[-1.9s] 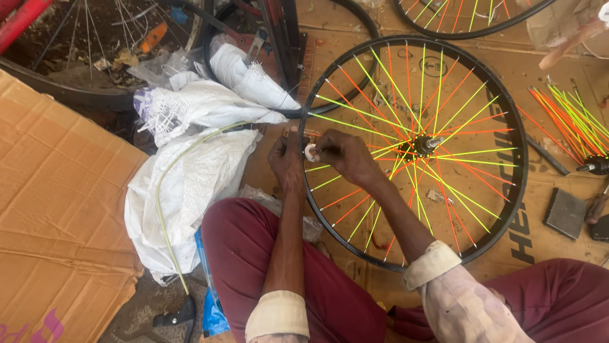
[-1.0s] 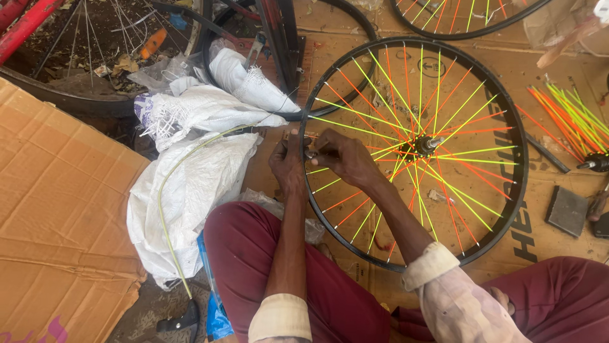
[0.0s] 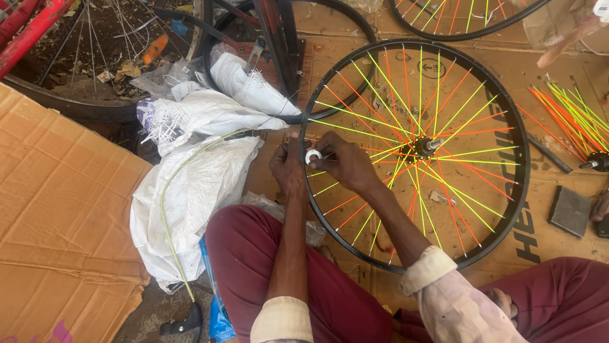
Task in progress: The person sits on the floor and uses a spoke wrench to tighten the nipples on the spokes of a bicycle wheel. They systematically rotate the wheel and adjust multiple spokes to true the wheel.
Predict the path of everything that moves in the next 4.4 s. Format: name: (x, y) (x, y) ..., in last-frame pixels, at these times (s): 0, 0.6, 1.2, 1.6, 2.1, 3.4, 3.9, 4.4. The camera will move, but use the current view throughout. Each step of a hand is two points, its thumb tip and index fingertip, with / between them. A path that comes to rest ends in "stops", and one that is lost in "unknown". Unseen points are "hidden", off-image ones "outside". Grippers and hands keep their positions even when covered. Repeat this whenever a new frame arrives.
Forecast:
round silver spoke wrench: (313, 156) (313, 158) (320, 157) (316, 174) (315, 173) (315, 172) (316, 172) (327, 174)
right hand: (312, 165)/(320, 155) (309, 166)/(317, 155) (318, 164)/(325, 155) (322, 180)/(317, 166) (318, 182)/(325, 165) (319, 183)/(326, 170) (314, 180)/(321, 166) (330, 186)/(327, 167)

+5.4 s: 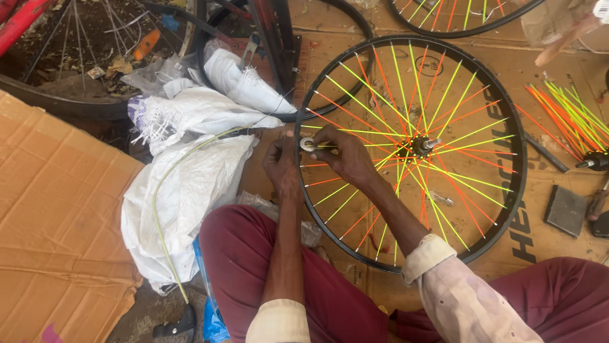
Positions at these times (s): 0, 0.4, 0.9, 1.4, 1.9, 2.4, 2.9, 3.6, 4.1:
round silver spoke wrench: (308, 144) (308, 145) (308, 145) (308, 146) (307, 147) (309, 145) (321, 165) (308, 166) (306, 169)
right hand: (309, 157)/(316, 142) (311, 156)/(315, 140) (309, 154)/(317, 141) (308, 156)/(313, 142) (307, 160)/(316, 149) (306, 161)/(314, 148) (319, 175)/(318, 155) (309, 173)/(318, 159) (305, 173)/(315, 161)

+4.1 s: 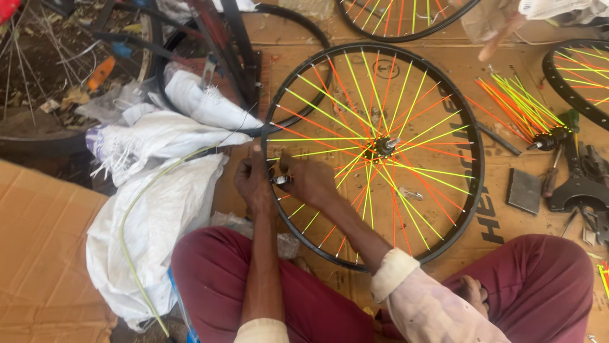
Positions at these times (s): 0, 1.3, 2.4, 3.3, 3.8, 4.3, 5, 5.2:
round silver spoke wrench: (281, 180) (293, 176) (282, 179) (289, 193) (289, 197) stops
right hand: (280, 185)/(289, 172) (285, 181)/(289, 174) (278, 173)/(285, 173) (291, 193)/(294, 186) (292, 207)/(289, 194) (290, 205)/(289, 189) (288, 206)/(289, 198) (288, 204)/(291, 194)

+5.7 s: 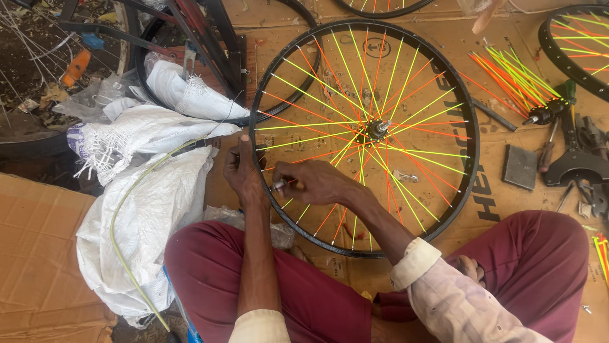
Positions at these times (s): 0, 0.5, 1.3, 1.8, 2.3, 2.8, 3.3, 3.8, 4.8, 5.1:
round silver spoke wrench: (278, 185) (277, 185) (284, 183) (284, 182) (299, 194) (293, 191) (276, 156) stops
right hand: (284, 196)/(281, 183) (281, 197)/(281, 182) (287, 192)/(281, 172) (281, 192)/(290, 178) (303, 204)/(290, 187) (300, 193)/(291, 182) (276, 162)/(282, 145) (279, 165)/(282, 148) (275, 172)/(277, 154) (278, 164)/(277, 147)

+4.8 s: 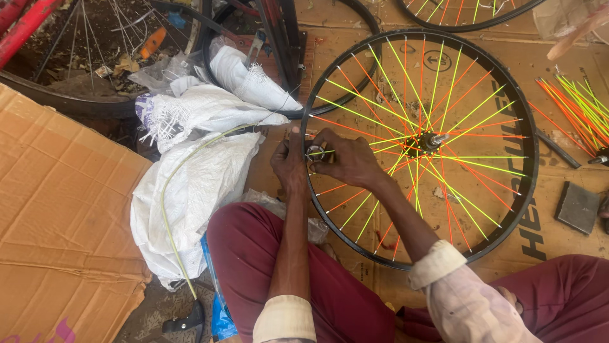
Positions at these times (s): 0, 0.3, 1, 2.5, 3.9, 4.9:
round silver spoke wrench: (315, 153) (314, 155) (322, 151) (327, 168) (311, 176) (312, 176)
right hand: (314, 168)/(319, 151) (316, 161)/(319, 145) (318, 161)/(321, 150) (328, 178)/(326, 158) (313, 186)/(317, 171) (312, 187)/(313, 173)

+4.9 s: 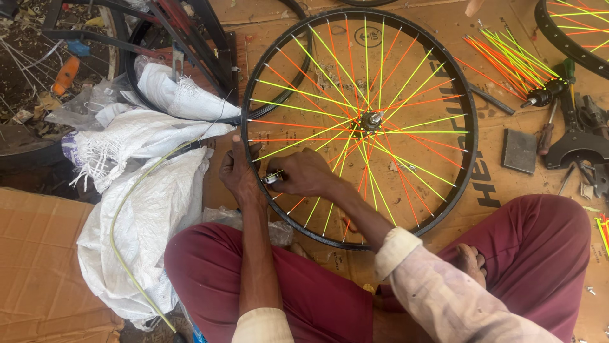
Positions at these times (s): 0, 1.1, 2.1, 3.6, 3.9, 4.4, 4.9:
round silver spoke wrench: (273, 177) (276, 172) (296, 186) (287, 189) (287, 190) (270, 141) (264, 147)
right hand: (275, 189)/(274, 174) (280, 185)/(273, 166) (302, 193)/(290, 179) (290, 203)/(289, 184) (291, 194)/(291, 175) (269, 155)/(273, 137) (270, 158)/(271, 150)

